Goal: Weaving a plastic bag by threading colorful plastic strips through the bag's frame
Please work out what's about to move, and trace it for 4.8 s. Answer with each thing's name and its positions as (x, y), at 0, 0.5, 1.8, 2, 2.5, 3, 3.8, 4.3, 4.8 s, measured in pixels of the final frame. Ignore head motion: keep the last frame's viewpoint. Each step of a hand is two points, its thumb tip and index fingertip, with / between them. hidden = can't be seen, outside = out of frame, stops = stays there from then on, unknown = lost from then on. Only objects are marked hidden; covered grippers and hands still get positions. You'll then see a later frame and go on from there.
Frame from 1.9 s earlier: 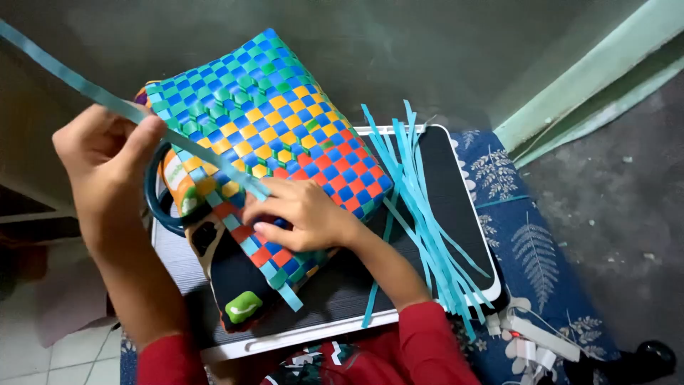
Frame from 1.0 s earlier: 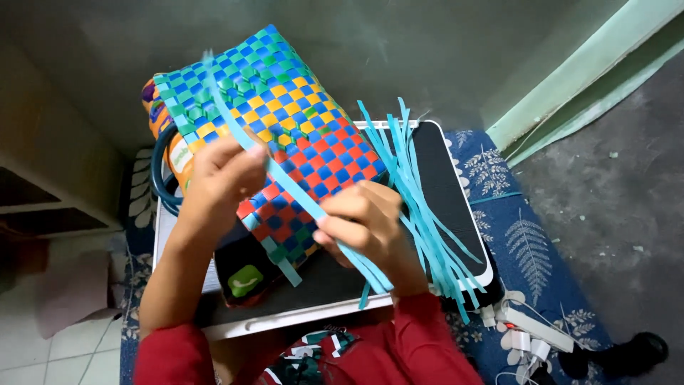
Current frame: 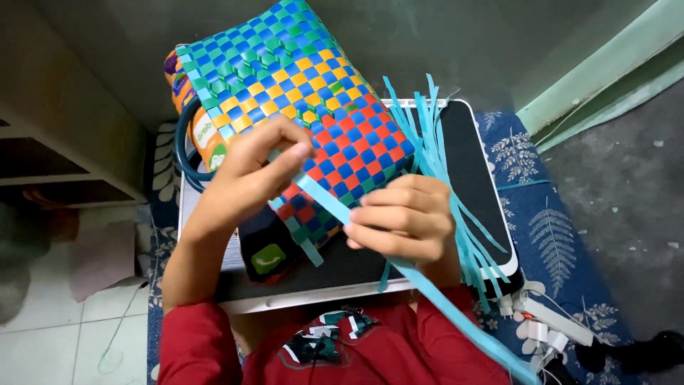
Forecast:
light blue plastic strip: (401, 262) (371, 245) (348, 276) (351, 279) (358, 277) (366, 286) (364, 296) (354, 291) (335, 290)
left hand: (305, 145)/(317, 150) (320, 153)/(325, 137) (300, 109)/(275, 74) (300, 110)/(275, 75) (300, 109)/(273, 75) (299, 107)/(274, 74) (302, 107)/(276, 73) (303, 102)/(278, 69) (297, 102)/(274, 71)
right hand: (347, 243)/(346, 235) (337, 222)/(323, 213) (314, 226)/(313, 225) (327, 241)/(320, 238) (332, 234)/(326, 236) (355, 269)/(346, 264) (343, 257)/(339, 256) (341, 252)/(335, 243) (578, 247)/(532, 203)

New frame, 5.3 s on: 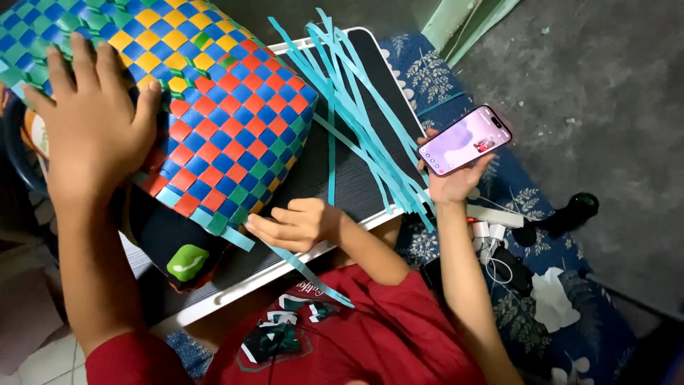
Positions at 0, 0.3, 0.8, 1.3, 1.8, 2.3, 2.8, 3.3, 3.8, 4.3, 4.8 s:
light blue plastic strip: (297, 265) (305, 259) (289, 255) (288, 259) (283, 252) (281, 255) (289, 264) (286, 259) (274, 253) stops

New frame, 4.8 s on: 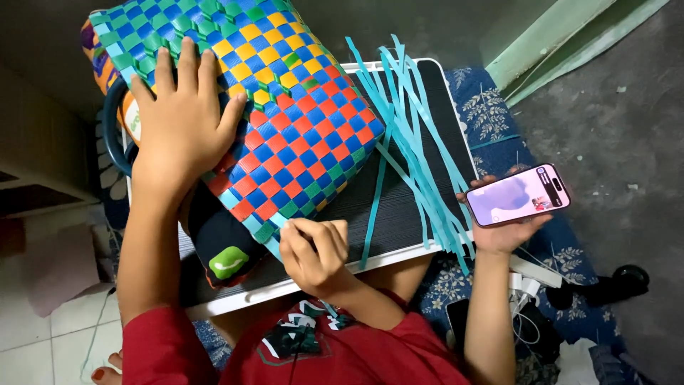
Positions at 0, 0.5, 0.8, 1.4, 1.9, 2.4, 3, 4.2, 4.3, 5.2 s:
light blue plastic strip: (303, 261) (299, 258) (293, 243) (310, 259) (304, 247) (293, 235) (289, 229) (292, 239) stops
left hand: (241, 94)/(209, 55) (243, 94)/(208, 53) (241, 94)/(208, 54) (242, 97)/(207, 56) (250, 95)/(212, 53) (247, 158)/(236, 85) (246, 182)/(238, 89) (245, 129)/(234, 94) (239, 126)/(234, 94) (234, 161)/(236, 95)
right hand: (550, 216)/(517, 170) (550, 215)/(515, 170) (549, 217)/(515, 171) (548, 218)/(515, 173) (548, 217)/(517, 170) (273, 205)/(265, 190) (269, 205)/(264, 197) (260, 210)/(256, 198) (261, 209)/(253, 188) (240, 152)/(248, 154)

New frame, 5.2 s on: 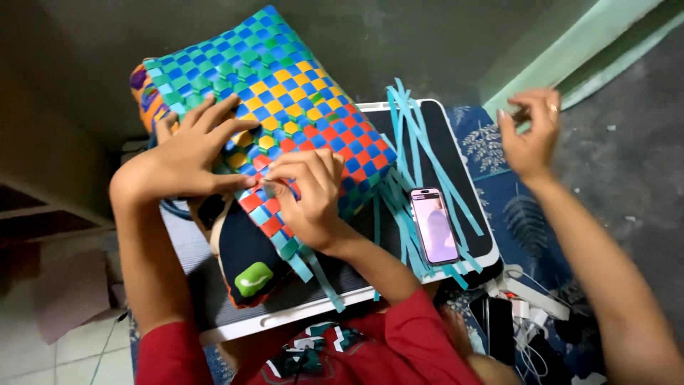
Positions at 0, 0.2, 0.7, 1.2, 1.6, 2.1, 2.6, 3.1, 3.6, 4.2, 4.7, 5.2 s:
light blue plastic strip: (307, 256) (314, 254) (311, 250) (310, 245) (310, 243) (308, 242) (300, 234) stops
left hand: (254, 184)/(258, 127) (252, 186)/(257, 128) (251, 186)/(256, 129) (250, 184)/(257, 130) (249, 184)/(256, 130) (247, 185)/(256, 130) (248, 189)/(255, 129) (242, 192)/(262, 165) (232, 206)/(255, 191) (230, 205)/(250, 192) (226, 204)/(246, 194) (229, 204)/(246, 189)
right hand: (263, 174)/(270, 176) (265, 174)/(268, 174) (257, 189)/(265, 172) (260, 185)/(271, 181) (258, 189)/(268, 183) (256, 188)/(266, 184) (272, 192)/(260, 177) (274, 193)/(271, 196) (277, 192)/(275, 196) (264, 192)/(268, 195) (268, 187)/(266, 192) (262, 187)/(270, 200)

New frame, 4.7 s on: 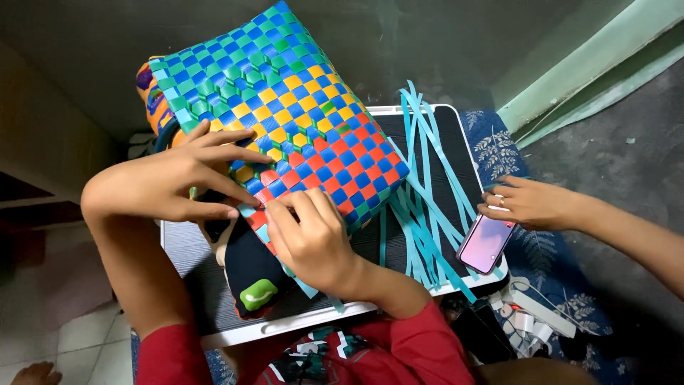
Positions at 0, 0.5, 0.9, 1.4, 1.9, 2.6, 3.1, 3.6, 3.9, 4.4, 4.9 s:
light blue plastic strip: (302, 257) (302, 257) (298, 254) (301, 247) (301, 248) (292, 231) (283, 224) (276, 220) (277, 223) (275, 226) (270, 221)
left hand: (230, 219)/(251, 207) (233, 219)/(251, 202) (234, 202)/(251, 181) (230, 197)/(245, 188) (248, 187)/(242, 186) (236, 185)/(240, 172) (225, 161)/(230, 150) (228, 123)/(224, 121) (177, 78)/(162, 54) (191, 90)/(188, 73) (190, 91)/(189, 76)
right hand: (275, 207)/(272, 212) (268, 204)/(276, 219) (264, 204)/(258, 192) (274, 203)/(278, 216) (274, 205)/(272, 208) (269, 195)/(265, 171) (259, 172)/(254, 146) (244, 176)/(248, 155) (245, 175)/(247, 177) (232, 177)/(237, 168) (235, 181)/(231, 152)

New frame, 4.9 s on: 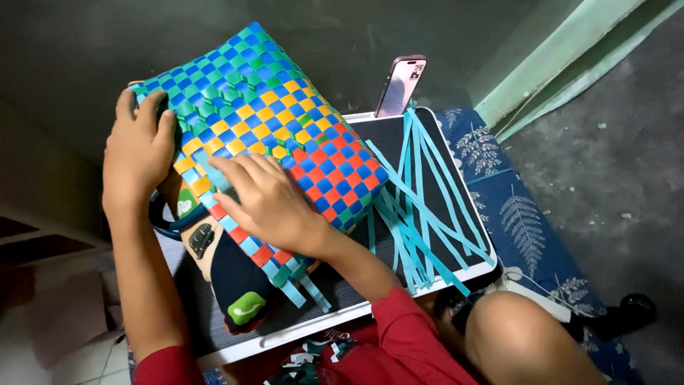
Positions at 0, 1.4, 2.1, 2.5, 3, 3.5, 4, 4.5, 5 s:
light blue plastic strip: (254, 230) (271, 249) (266, 248) (266, 238) (261, 243) (264, 243) (260, 239) stops
multicolored woven plastic bag: (258, 147) (282, 150) (262, 148) (264, 153) (259, 150) (261, 149) stops
right hand: (216, 194)/(210, 166) (233, 206)/(225, 191) (230, 198)/(235, 206) (229, 195)/(236, 206) (233, 205)/(239, 225) (229, 194)/(230, 207) (231, 197)/(235, 218) (223, 210)/(233, 199) (227, 197)/(221, 180)

